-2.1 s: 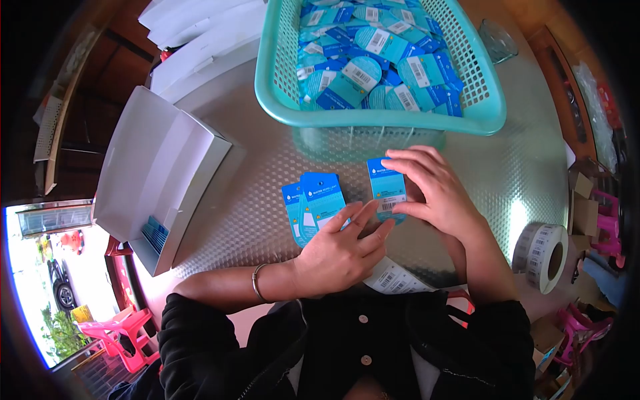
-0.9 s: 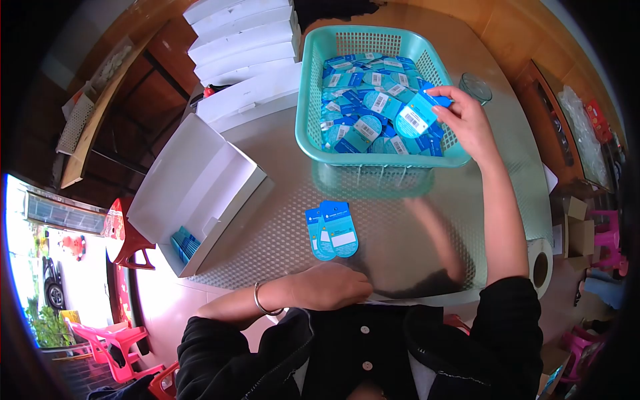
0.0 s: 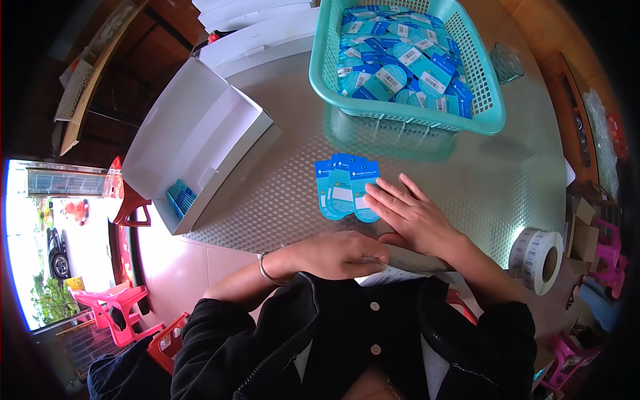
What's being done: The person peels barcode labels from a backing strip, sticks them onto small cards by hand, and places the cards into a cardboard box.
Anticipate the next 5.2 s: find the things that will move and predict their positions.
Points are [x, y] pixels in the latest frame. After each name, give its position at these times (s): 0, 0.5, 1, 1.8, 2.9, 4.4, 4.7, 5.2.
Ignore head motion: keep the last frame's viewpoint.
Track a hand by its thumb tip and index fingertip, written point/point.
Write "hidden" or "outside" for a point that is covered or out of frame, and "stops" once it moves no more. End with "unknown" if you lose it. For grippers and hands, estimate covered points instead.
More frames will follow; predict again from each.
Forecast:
blue hang tag card: [366, 191] [396, 189] stops
white label backing strip: [392, 274] [385, 266] [372, 267] [400, 262] stops
white barcode label: hidden [393, 267] [398, 265] [402, 190] [401, 201] stops
left hand: [379, 271]/[377, 268] [382, 250]/[384, 258] [385, 250]/[399, 247] [375, 251]/[374, 245] stops
right hand: [379, 243]/[368, 197] [404, 233]/[397, 195] [395, 268]/[391, 241] [414, 188]/[410, 181] [404, 196]/[409, 179] [405, 195]/[412, 184] stops

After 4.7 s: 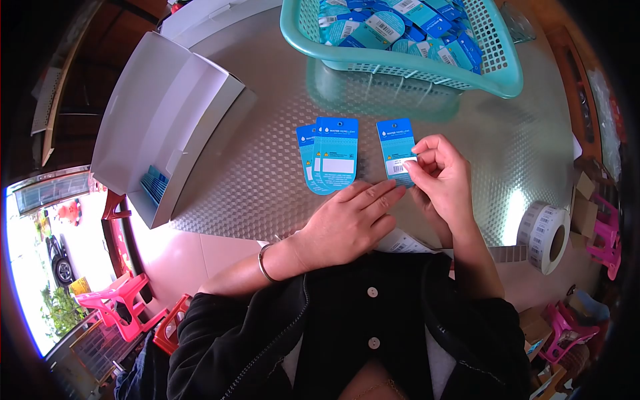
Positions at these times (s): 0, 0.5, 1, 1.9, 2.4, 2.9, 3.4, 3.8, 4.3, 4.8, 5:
blue hang tag card: [398, 151] [396, 151] [395, 151] [396, 154] [401, 159] [458, 45] [438, 22] stops
blue hang tag card: [340, 153] [340, 153] [340, 153] [340, 153] [340, 153] [340, 153] [339, 151] [395, 159] [414, 161] stops
white label backing strip: [402, 243] [402, 243] [402, 243] [402, 243] [402, 243] [402, 243] [382, 247] [392, 250] [372, 241] stops
white barcode label: [402, 166] [401, 166] [399, 166] [400, 167] [398, 169] [445, 52] [430, 21] stops
left hand: [375, 233]/[374, 222] [375, 232]/[376, 222] [376, 227]/[377, 219] [376, 225]/[381, 216] [376, 226]/[381, 217] [377, 228]/[381, 220] [367, 239]/[362, 233] [380, 235]/[375, 233] [379, 221]/[396, 220] [386, 221]/[395, 225] [387, 226]/[396, 224]
right hand: [406, 163]/[414, 150] [404, 162]/[412, 151] [399, 164]/[409, 148] [421, 156]/[426, 117] [407, 171]/[398, 126] [477, 56]/[479, 31] [361, 192]/[334, 159] [405, 198]/[389, 173] [401, 247]/[393, 211] [400, 239]/[393, 212] [400, 236]/[393, 214]

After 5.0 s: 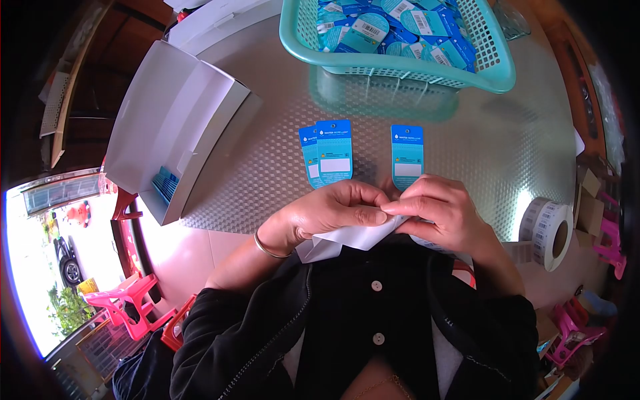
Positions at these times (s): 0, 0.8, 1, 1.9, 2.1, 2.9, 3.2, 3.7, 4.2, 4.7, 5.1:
white label backing strip: [364, 233] [409, 242] stops
white barcode label: [397, 223] [406, 161] [401, 156] [404, 165] stops
left hand: [383, 219]/[393, 218] [378, 227]/[381, 218] stops
right hand: [397, 229]/[388, 207] [421, 161]/[416, 156] [413, 154]/[410, 150] [406, 164]/[409, 147] [406, 164]/[410, 151] [407, 163]/[413, 154] [406, 163]/[413, 155] [405, 165]/[413, 155] [404, 164]/[411, 153] [406, 165]/[414, 141] [420, 143]/[424, 127]

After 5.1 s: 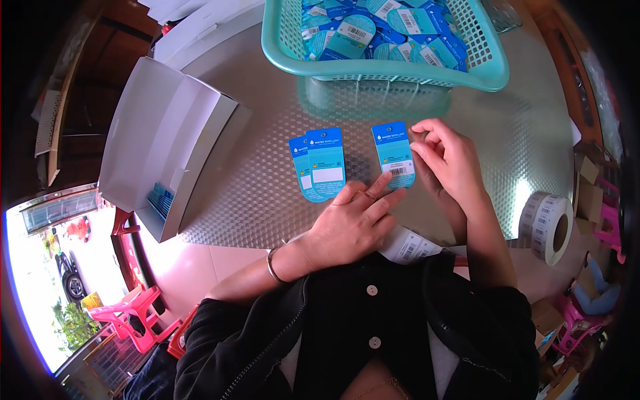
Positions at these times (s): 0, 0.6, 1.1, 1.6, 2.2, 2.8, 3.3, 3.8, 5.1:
blue hang tag card: [394, 156] [395, 161] [395, 160] [416, 171] [411, 19] stops
white barcode label: [398, 169] [398, 175] [397, 173] [414, 187] [402, 9] stops
left hand: [374, 230]/[373, 225] [375, 248]/[380, 233] [350, 262]/[347, 252] outside unknown
right hand: [413, 146]/[417, 130] outside [392, 180]/[383, 128] [416, 173]/[395, 137] unknown

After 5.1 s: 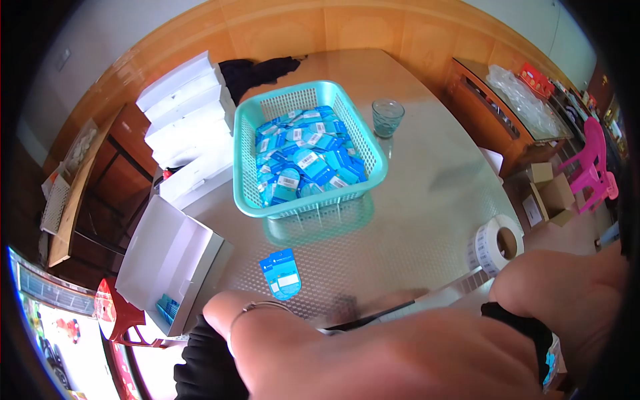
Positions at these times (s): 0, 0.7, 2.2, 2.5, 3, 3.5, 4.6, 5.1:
blue hang tag card: [284, 273] [284, 273] [325, 268] [334, 275] [331, 276] [329, 274] [329, 274] [336, 258]
blue hang tag card: [270, 278] [270, 278] [301, 260] [306, 274] stops
white label backing strip: [425, 303] [425, 303] [425, 303] [370, 333] [339, 340] [328, 342] [330, 330] [368, 312]
white barcode label: hidden hidden hidden hidden hidden [342, 338] [345, 336] [337, 265]
left hand: outside outside [337, 314]/[343, 302] [334, 350]/[345, 337] [321, 346]/[323, 342] [311, 344]/[313, 324] [318, 328]/[313, 324] [338, 313]/[332, 306]

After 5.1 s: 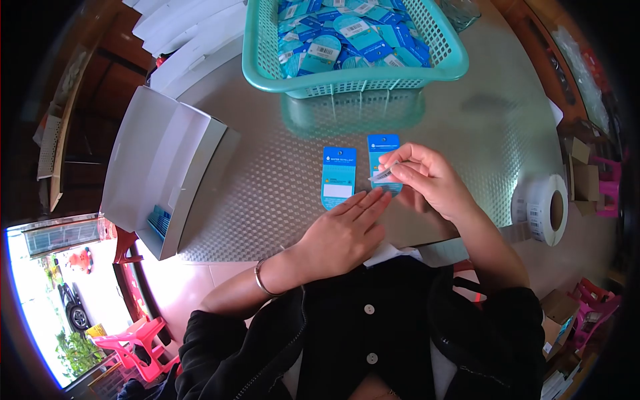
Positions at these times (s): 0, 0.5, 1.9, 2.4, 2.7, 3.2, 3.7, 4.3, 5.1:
blue hang tag card: [385, 165] [388, 143] [376, 133] stops
white barcode label: [383, 174] [379, 145] [386, 159] [377, 172] [379, 163] [385, 144] [383, 148] stops
left hand: [372, 239]/[368, 229] [377, 220]/[379, 207] [376, 214]/[369, 207] [375, 214]/[369, 208] [376, 213]/[371, 205] [377, 214]/[375, 201] [379, 212]/[372, 205] stops
right hand: [393, 168]/[386, 168] [389, 134]/[384, 133] [389, 162]/[382, 146] [381, 166]/[383, 158] [390, 161]/[392, 155] [389, 146]/[391, 133] stops

